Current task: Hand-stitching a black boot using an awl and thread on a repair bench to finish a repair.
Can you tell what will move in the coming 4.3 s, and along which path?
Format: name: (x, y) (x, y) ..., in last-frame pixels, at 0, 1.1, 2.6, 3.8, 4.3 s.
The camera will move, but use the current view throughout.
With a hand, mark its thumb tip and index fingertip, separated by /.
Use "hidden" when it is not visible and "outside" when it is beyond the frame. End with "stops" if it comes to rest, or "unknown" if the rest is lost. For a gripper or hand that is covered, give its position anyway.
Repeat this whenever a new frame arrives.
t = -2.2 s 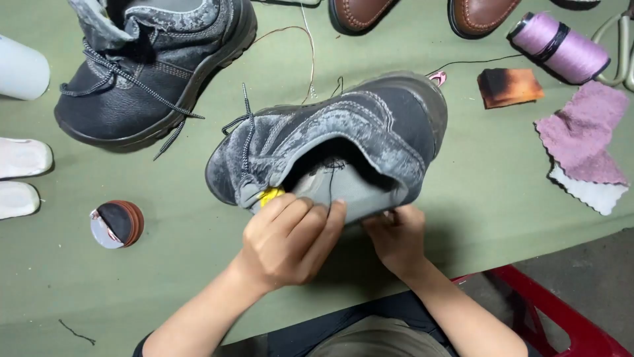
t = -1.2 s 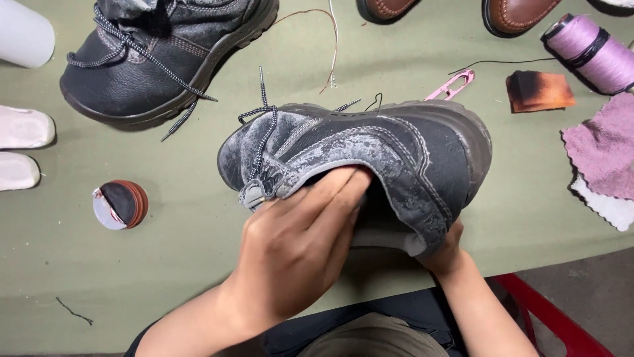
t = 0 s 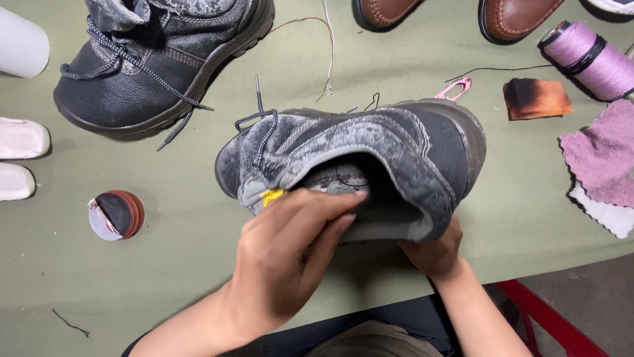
worn black boot with yellow tag: (352, 164) (344, 106) (327, 129) (327, 121) (328, 122)
wooden-handled awl: hidden (386, 170) (379, 183) stops
black stitching thread: (347, 181) (360, 175) (363, 180) (359, 184) (362, 185)
left hand: (344, 215)/(358, 197) (375, 119)/(339, 101) (381, 118)/(355, 104) (383, 109)/(357, 91) (387, 110)/(365, 95)
right hand: (393, 224)/(411, 218) (378, 174)/(377, 169) (375, 182)/(376, 178) (376, 182)/(373, 180) (381, 183)/(375, 182)

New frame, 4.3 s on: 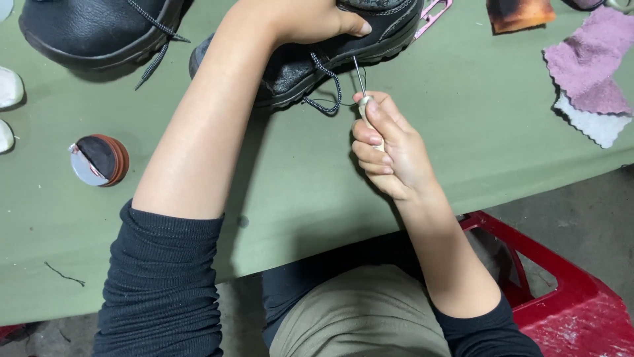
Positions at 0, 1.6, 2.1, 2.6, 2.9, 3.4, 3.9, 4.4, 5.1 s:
worn black boot with yellow tag: (312, 50) hidden (303, 3) outside outside (320, 3) (323, 7) (324, 15) (325, 12)
wooden-handled awl: (368, 107) (368, 98) (416, 114) (388, 69) (387, 59) (381, 49) (376, 52) (362, 58) (367, 94)
black stitching thread: (350, 103) (352, 94) (333, 62) (333, 62) (333, 62) (333, 62) (333, 62) hidden hidden
right hand: (369, 102)/(362, 102) (370, 100)/(360, 94) (411, 118)/(408, 102) (380, 70)/(375, 48) (379, 57)/(375, 37) (380, 60)/(377, 34) (380, 67)/(375, 43) (364, 70)/(362, 54) (362, 103)/(363, 83)

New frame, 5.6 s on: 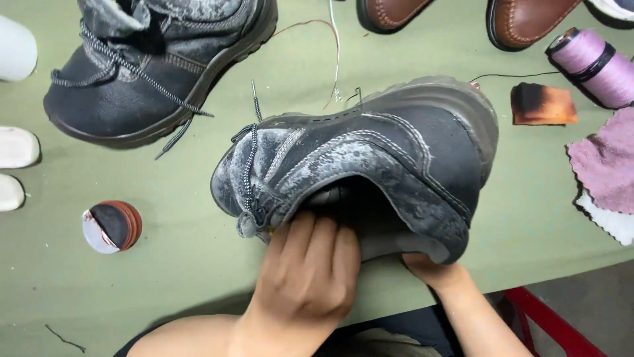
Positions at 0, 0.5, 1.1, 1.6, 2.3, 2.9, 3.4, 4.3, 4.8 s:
worn black boot with yellow tag: (357, 164) (356, 174) (354, 168) (361, 194) (360, 170) (353, 166) (354, 165) (336, 121) (326, 132)
wooden-handled awl: hidden hidden hidden hidden hidden (433, 237) (429, 241) (395, 182) (385, 180)
black stitching thread: hidden hidden hidden hidden hidden (358, 200) (323, 214) (361, 193) (371, 187)
left hand: (333, 242)/(335, 266) (339, 249)/(346, 261) (337, 236)/(336, 254) (331, 269)/(343, 275) (342, 225)/(355, 199) (357, 235)/(379, 198) (352, 240)/(355, 208) (380, 130)/(395, 109) (378, 124)/(369, 99)
right hand: (395, 227)/(403, 228) (394, 232)/(402, 237) (417, 226)/(412, 254) (412, 233)/(411, 241) (420, 226)/(441, 236) (406, 230)/(429, 245) (401, 234)/(428, 252) (390, 182)/(384, 163) (385, 181)/(373, 156)

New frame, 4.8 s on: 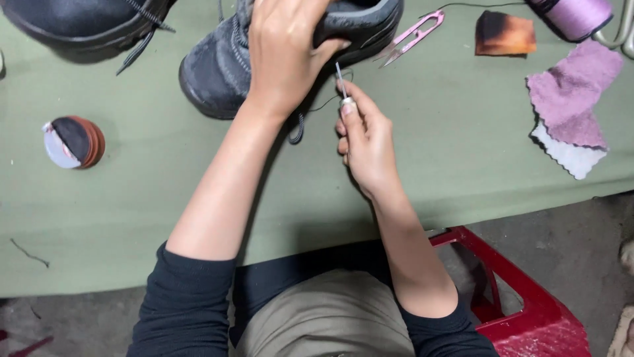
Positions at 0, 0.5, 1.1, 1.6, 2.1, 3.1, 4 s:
worn black boot with yellow tag: (287, 45) (275, 28) (274, 9) (271, 6) stops
wooden-handled awl: (349, 105) (410, 108) (372, 60) (377, 44) (378, 40) (363, 30) (357, 30)
black stitching thread: (329, 100) (317, 88) stops
left hand: (342, 43)/(328, 3) (336, 8)/outside outside outside outside outside outside
right hand: (348, 103)/(339, 81) (410, 118)/(408, 88) (375, 71)/(367, 54) (377, 47)/(362, 38) (380, 43)/(363, 34) (364, 17)/(382, 26) (355, 10)/(384, 26)

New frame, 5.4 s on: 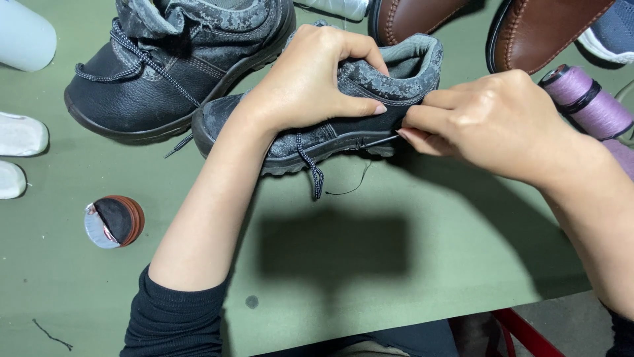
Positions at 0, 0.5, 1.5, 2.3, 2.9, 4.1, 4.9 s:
worn black boot with yellow tag: (327, 114) (325, 115) (325, 115) (324, 117) (331, 148) (329, 178) (312, 142)
wooden-handled awl: (401, 136) (410, 154) (387, 192) (445, 209) (478, 209) (483, 221) (483, 221)
black stitching thread: (359, 184) (359, 184) (361, 184) (471, 161) (376, 199) hidden hidden
left hand: (383, 108)/(383, 85) (386, 109)/(382, 83) (385, 110)/(384, 83) (385, 117)/(381, 90) (400, 162)/(388, 146) (367, 254)/(358, 271) (383, 168)/(379, 158)
right hand: (414, 110)/(445, 124) (399, 166)/(416, 152) (374, 185)/(387, 195) (472, 167)/(477, 175) (463, 202)/(474, 190) (384, 208)/(383, 252) (387, 192)/(376, 240)

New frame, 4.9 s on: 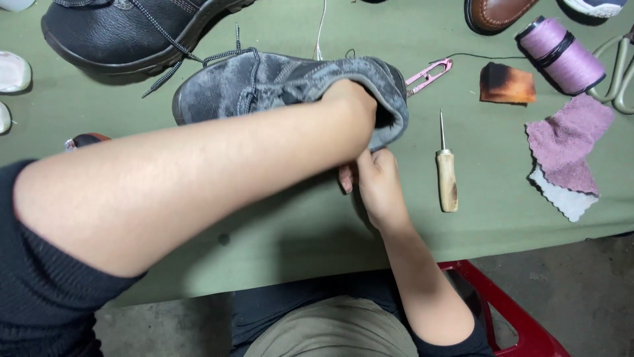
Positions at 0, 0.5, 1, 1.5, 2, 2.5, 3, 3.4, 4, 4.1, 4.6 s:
worn black boot with yellow tag: (292, 94) (302, 89) (312, 83) (317, 86) (316, 85) (309, 81) (304, 77) (297, 75) (297, 75) (297, 75) (323, 22)
black stitching thread: hidden (339, 136) (336, 131) (338, 132) (337, 130) (351, 126) (368, 128) (361, 130) (337, 128) stops
right hand: (356, 132)/(344, 180) (355, 134)/(345, 135) (348, 147)/(339, 145) (349, 144)/(344, 148) (349, 143)/(344, 148) (366, 133)/(359, 139) (377, 130)/(374, 134) (369, 140)/(365, 134) (326, 247)/(321, 232) (348, 226)/(338, 204) (453, 172)/(469, 146)

